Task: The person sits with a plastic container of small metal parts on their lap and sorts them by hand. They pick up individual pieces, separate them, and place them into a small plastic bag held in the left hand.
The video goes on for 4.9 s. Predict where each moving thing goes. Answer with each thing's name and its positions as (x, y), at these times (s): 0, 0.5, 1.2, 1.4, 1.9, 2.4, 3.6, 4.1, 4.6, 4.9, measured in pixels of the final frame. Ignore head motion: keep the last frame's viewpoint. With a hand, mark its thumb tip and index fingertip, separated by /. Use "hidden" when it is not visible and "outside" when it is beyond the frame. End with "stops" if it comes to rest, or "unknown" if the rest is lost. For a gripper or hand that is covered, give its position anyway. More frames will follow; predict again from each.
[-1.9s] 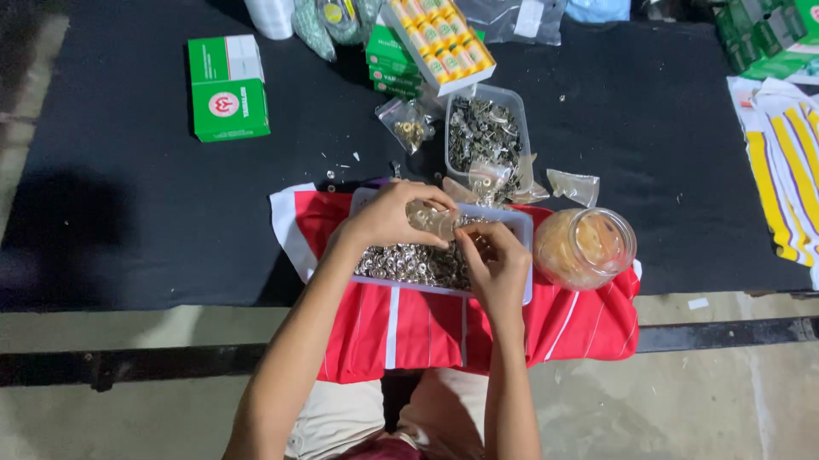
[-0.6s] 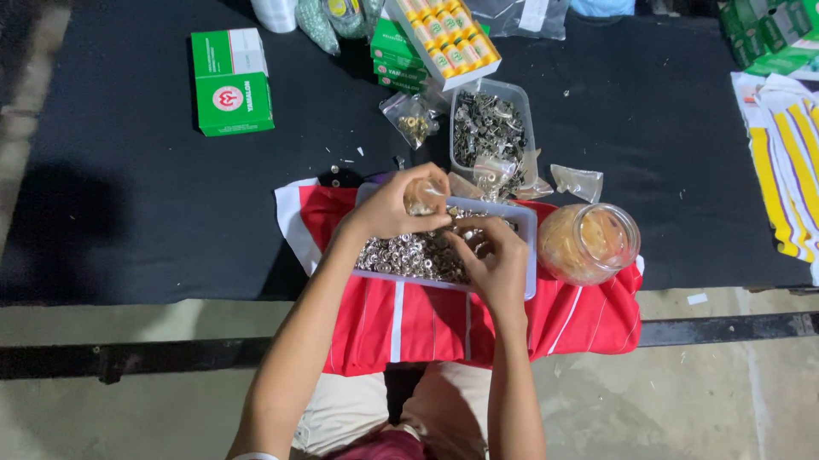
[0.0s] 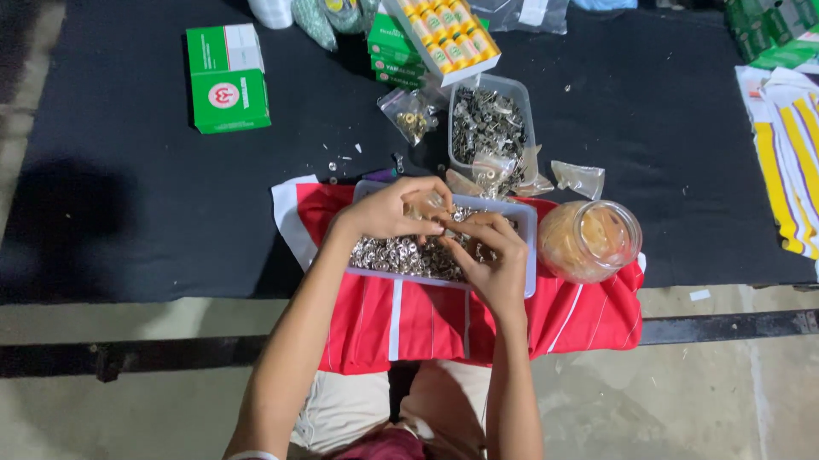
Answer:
small clear plastic bag: (425, 207) (432, 206) (434, 226) (436, 226) (441, 212) (424, 172) (422, 170) (429, 189) (431, 197) (430, 197)
left hand: (443, 231)/(454, 207) (449, 201)/(464, 199) (450, 257)/(460, 225) (448, 258)/(459, 226) (450, 233)/(459, 213) (441, 191)/(441, 170) (438, 182)/(435, 183) (448, 202)/(446, 204) (447, 230)/(441, 202) (442, 230)/(443, 201)
right hand: (439, 237)/(447, 223) (463, 229)/(478, 216) (456, 229)/(456, 230) (457, 225)/(455, 221) (481, 218)/(485, 208) (430, 247)/(440, 221) (382, 262)/(424, 212) (442, 234)/(447, 218) (458, 251)/(454, 204) (452, 239)/(448, 206)

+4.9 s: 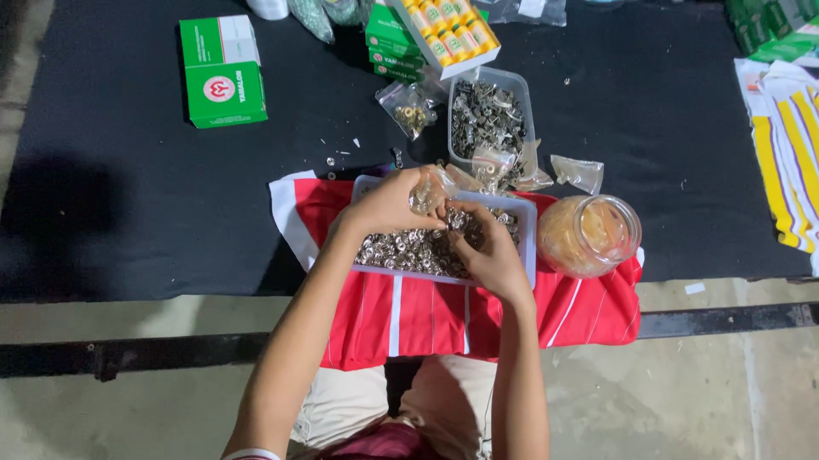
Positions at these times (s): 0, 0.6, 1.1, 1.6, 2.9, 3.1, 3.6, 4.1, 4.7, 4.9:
small clear plastic bag: (430, 193) (431, 192) (433, 194) (430, 190) (431, 190) (432, 192) (429, 188) (435, 197) (438, 211) (444, 218)
left hand: (441, 226)/(443, 197) (444, 220)/(435, 200) (450, 243)/(444, 199) (449, 223)/(444, 201) (451, 233)/(449, 201) (450, 233)/(446, 205) (451, 225)/(452, 194) (448, 236)/(449, 197) (444, 192)/(461, 201) (457, 222)/(461, 205)
right hand: (452, 235)/(448, 202) (447, 239)/(451, 202) (457, 238)/(458, 196) (453, 232)/(456, 207) (455, 223)/(455, 224) (454, 228)/(451, 226) (454, 232)/(456, 218) (450, 230)/(451, 225) (476, 216)/(471, 215) (478, 216)/(473, 216)

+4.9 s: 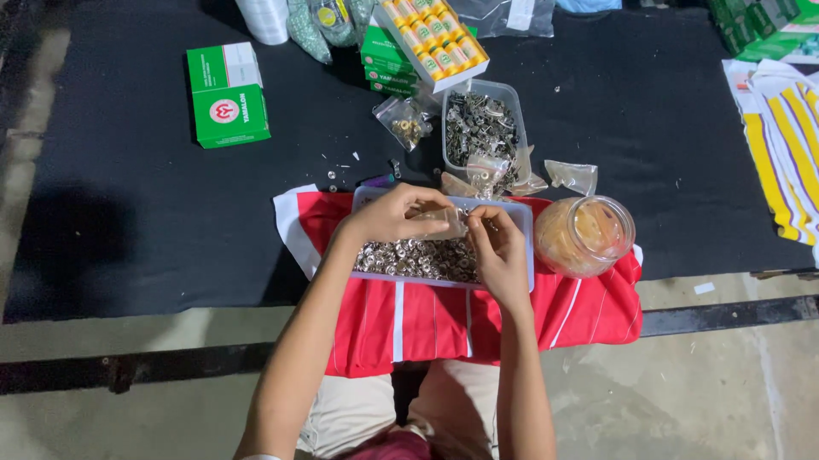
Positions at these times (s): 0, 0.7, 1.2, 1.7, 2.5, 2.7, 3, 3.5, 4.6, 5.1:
small clear plastic bag: (440, 222) (425, 197) (427, 200) (422, 198) (416, 187) (420, 189) (419, 192) (426, 204) (433, 212) (425, 189)
left hand: (452, 226)/(456, 210) (436, 186)/(448, 182) (431, 182)/(441, 186) (426, 177)/(439, 185) (425, 165)/(440, 171) (417, 165)/(429, 170) (442, 192)/(450, 187) (440, 202)/(457, 200) (449, 212)/(461, 198) (440, 198)/(451, 186)
right hand: (473, 219)/(468, 220) (460, 221)/(449, 216) (446, 233)/(445, 226) (448, 237)/(447, 226) (412, 227)/(414, 220) (415, 226)/(414, 221) (451, 215)/(451, 212) (465, 213)/(464, 209) (448, 222)/(450, 212) (467, 217)/(468, 211)

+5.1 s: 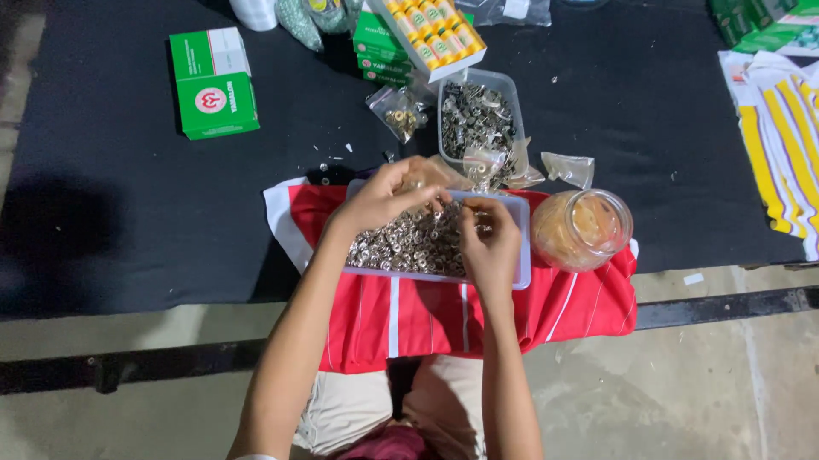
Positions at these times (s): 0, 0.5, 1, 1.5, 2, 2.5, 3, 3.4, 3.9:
small clear plastic bag: (424, 181) (415, 174) (410, 180) (435, 306) (433, 329) (411, 295) (418, 271) (381, 243) (373, 233)
left hand: (438, 191)/(450, 179) (435, 180)/(439, 184) (423, 182)/(428, 184) (448, 316)/(453, 284) (438, 336)/(444, 285) (439, 312)/(403, 275) (425, 290)/(417, 272) (380, 258)/(386, 247) (397, 257)/(377, 239)
right hand: (466, 210)/(467, 204) (433, 241)/(436, 214) (453, 223)/(454, 214) (508, 302)/(517, 300) (458, 330)/(454, 327) (412, 334)/(419, 300) (456, 286)/(467, 257) (439, 261)/(455, 237) (439, 245)/(443, 220)

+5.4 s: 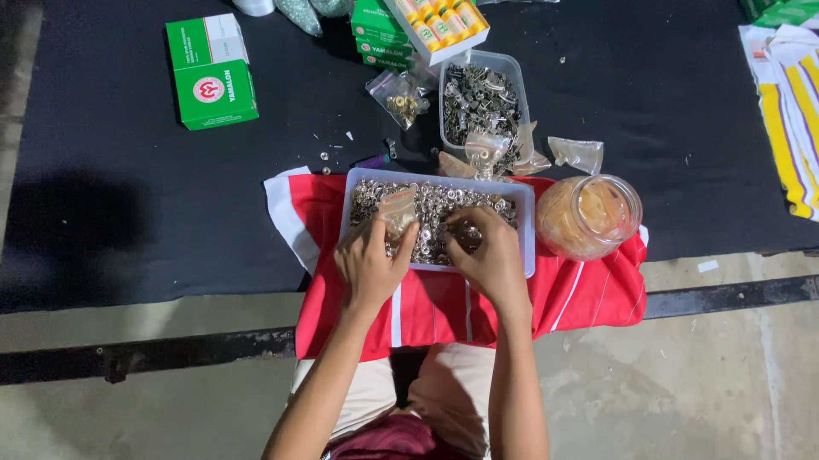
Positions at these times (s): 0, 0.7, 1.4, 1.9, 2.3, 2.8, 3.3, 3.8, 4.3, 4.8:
small clear plastic bag: (397, 212) (409, 194) (413, 202) (408, 234) (410, 238) (410, 239) (414, 240) (411, 243) (412, 239) (399, 213)
left hand: (421, 223)/(394, 227) (426, 213)/(405, 204) (431, 217)/(408, 202) (422, 243)/(421, 214) (429, 251)/(433, 226) (428, 240)/(430, 226) (434, 248)/(429, 225) (437, 244)/(419, 244) (418, 254)/(413, 236) (414, 213)/(409, 206)
right hand: (448, 238)/(449, 220) (451, 233)/(451, 225) (446, 237)/(448, 228) (440, 234)/(453, 222) (428, 242)/(437, 223) (438, 230)/(449, 209) (444, 227)/(442, 226) (455, 226)/(456, 224) (414, 252)/(417, 245) (424, 234)/(442, 208)

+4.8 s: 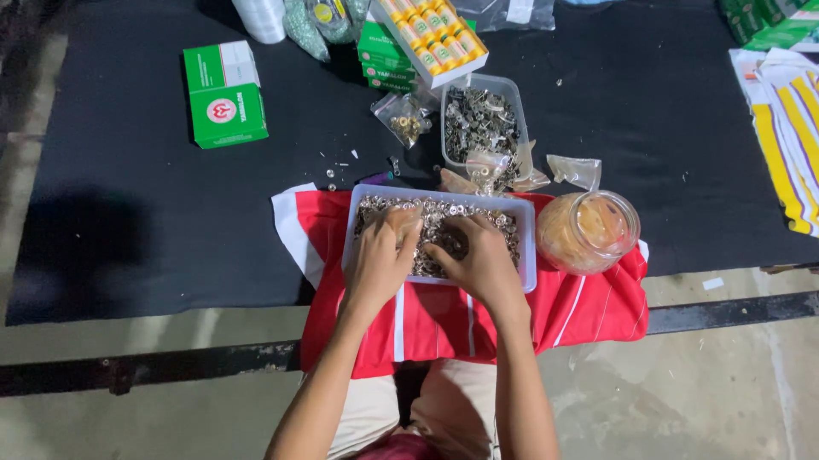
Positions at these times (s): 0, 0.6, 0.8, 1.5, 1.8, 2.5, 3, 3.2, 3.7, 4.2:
left hand: (417, 226)/(411, 220) (422, 237)/(424, 220) (423, 244)/(426, 225) (426, 243)/(427, 219) (424, 246)/(420, 222) (420, 241)/(423, 225) (424, 242)/(425, 233) (421, 241)/(419, 236) (429, 251)/(424, 236) (431, 244)/(428, 230)
right hand: (426, 247)/(443, 222) (434, 240)/(435, 225) (431, 245)/(431, 227) (436, 253)/(435, 226) (436, 258)/(431, 226) (440, 246)/(437, 229) (435, 248)/(432, 232) stops

